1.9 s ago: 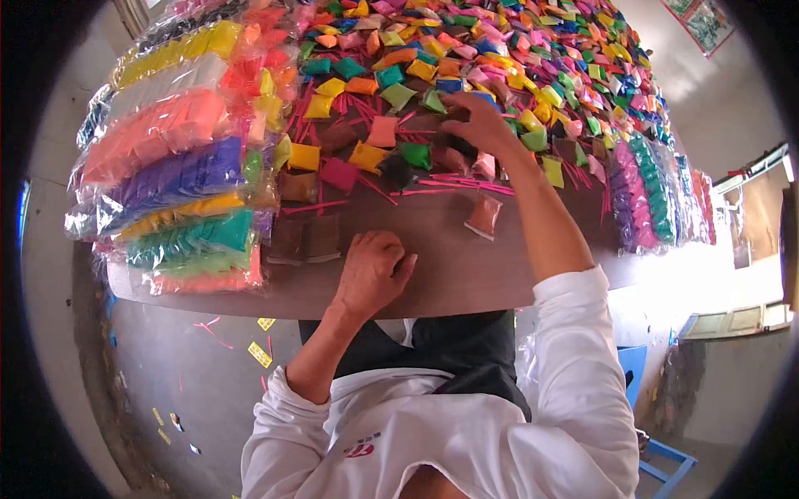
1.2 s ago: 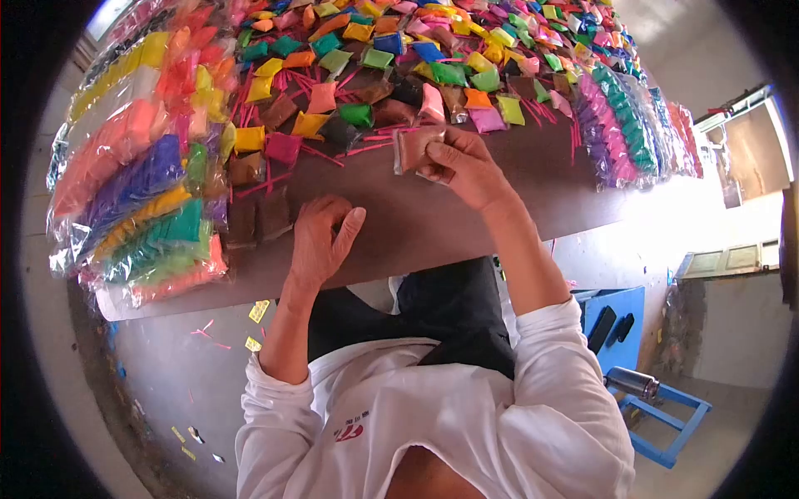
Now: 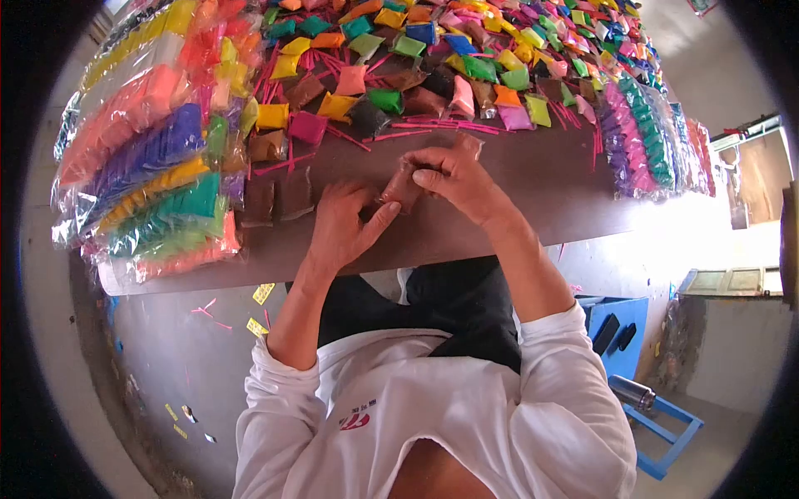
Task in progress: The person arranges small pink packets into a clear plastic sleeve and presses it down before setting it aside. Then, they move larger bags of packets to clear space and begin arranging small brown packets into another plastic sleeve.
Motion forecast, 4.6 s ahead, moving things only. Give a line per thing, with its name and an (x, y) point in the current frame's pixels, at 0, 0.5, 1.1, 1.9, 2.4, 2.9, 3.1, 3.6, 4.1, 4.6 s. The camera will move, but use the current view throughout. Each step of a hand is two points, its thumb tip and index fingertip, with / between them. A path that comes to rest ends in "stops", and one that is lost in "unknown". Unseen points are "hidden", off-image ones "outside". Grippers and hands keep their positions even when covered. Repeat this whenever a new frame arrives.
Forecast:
reddish-brown packet: (403, 185) (389, 185) (389, 175) (402, 148) (403, 151) (342, 144) (324, 157) (336, 179) stops
left hand: (396, 208)/(380, 202) (393, 209)/(382, 202) (378, 194)/(378, 207) (380, 196)/(372, 213) (386, 204)/(379, 205) (391, 212)/(380, 214) (418, 251)/(414, 244) (428, 261)/(427, 250) (428, 262)/(425, 255) (429, 258)/(418, 263)
right hand: (413, 177)/(402, 163) (389, 186)/(385, 187) (392, 175)/(384, 188) (411, 145)/(403, 151) (410, 150)/(406, 158) (340, 146)/(355, 130) (321, 153)/(336, 143) (338, 182)/(350, 154) (352, 186)/(351, 169) (468, 172)/(482, 141)

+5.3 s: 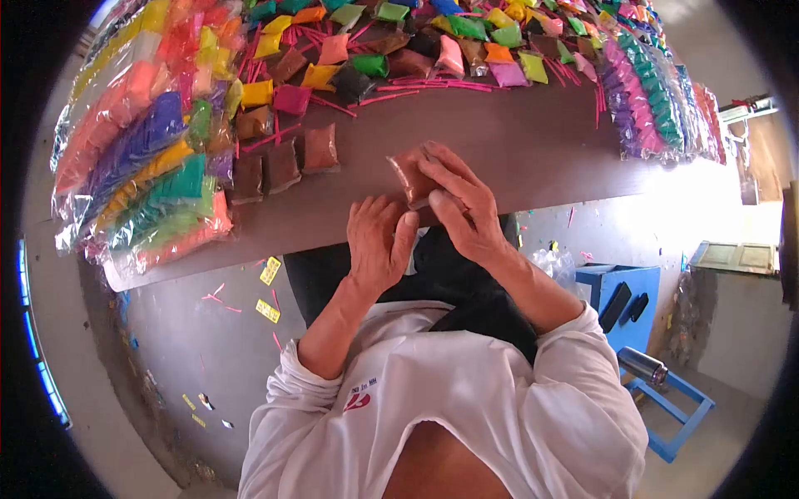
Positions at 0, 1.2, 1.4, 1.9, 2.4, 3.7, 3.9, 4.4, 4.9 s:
reddish-brown packet: (413, 176) (417, 179) (387, 136) (353, 140) stops
brown packet: (544, 46) (544, 46) (544, 46) (544, 46) (544, 46) (501, 108) (449, 192) (412, 204) (408, 196)
left hand: (413, 212)/(408, 212) (404, 209)/(401, 217) (418, 216)/(404, 224) (418, 221)/(409, 224) (418, 222)/(408, 227) (423, 219)/(410, 223) (428, 225)/(409, 227) (423, 223)/(409, 217) (408, 210)/(403, 219)
right hand: (434, 192)/(427, 163) (420, 181)/(416, 180) (393, 136)/(392, 131) (362, 137)/(366, 108) (390, 113)/(392, 104) (517, 110)/(507, 92) (461, 186)/(448, 171) (404, 206)/(400, 198) (406, 194)/(401, 196)

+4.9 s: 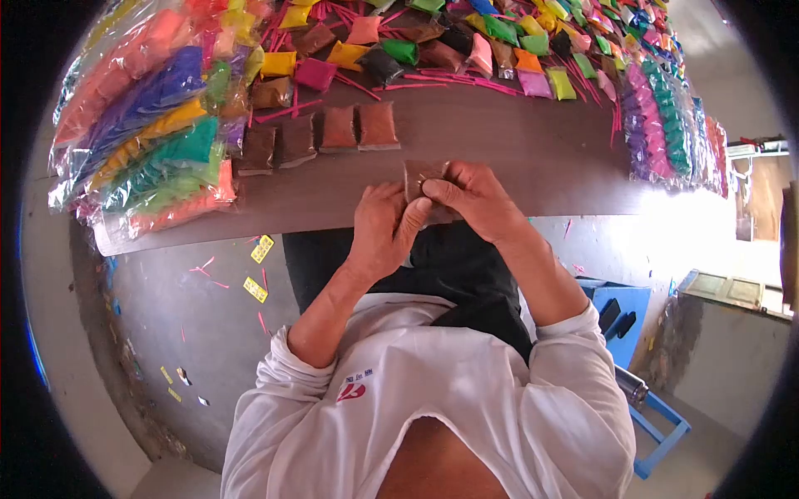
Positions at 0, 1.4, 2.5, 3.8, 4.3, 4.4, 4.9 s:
brown packet: (427, 187) (418, 124) stops
brown packet: hidden (628, 67) hidden (546, 116) (437, 196) stops
left hand: (429, 201)/(420, 210) (434, 211)/(422, 219) (433, 206)/(423, 216) (441, 209)/(425, 216) (442, 212)/(431, 203) (435, 211)/(427, 205) (435, 206)/(430, 200)
right hand: (428, 185)/(420, 186) (434, 124)/(435, 113) (600, 48)/(603, 45) (545, 121)/(533, 113) (454, 188)/(439, 176) (460, 186)/(443, 179) (447, 181)/(435, 177)

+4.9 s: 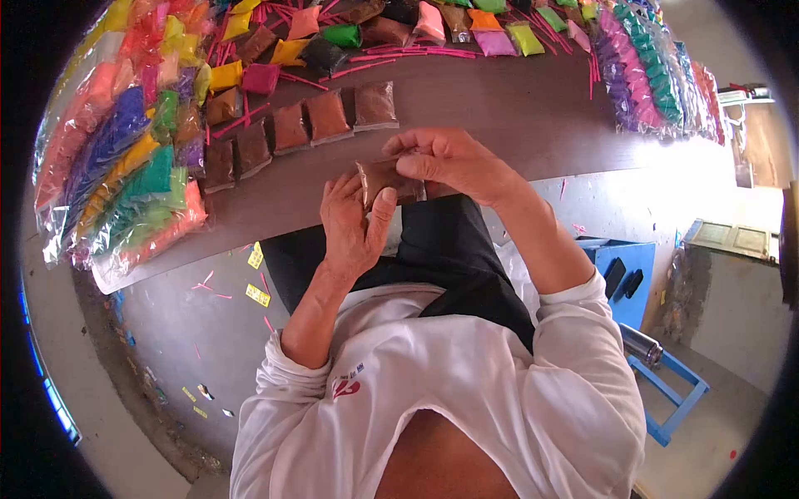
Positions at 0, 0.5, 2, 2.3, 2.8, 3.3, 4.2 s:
brown packet: (390, 181) (395, 184) (416, 101) stops
brown packet: hidden hidden hidden outside outside (432, 106) (389, 169)
left hand: (391, 192)/(390, 184) (387, 192)/(385, 195) (398, 195)/(387, 206) (395, 195)/(387, 206) (396, 197)/(386, 206) (395, 196)/(386, 202) (393, 195)/(383, 196)
right hand: (400, 163)/(391, 160) (409, 203)/(401, 180) (435, 10)/(437, 7) (412, 5)/outside outside (425, 115)/(419, 91) (392, 176)/(380, 157)

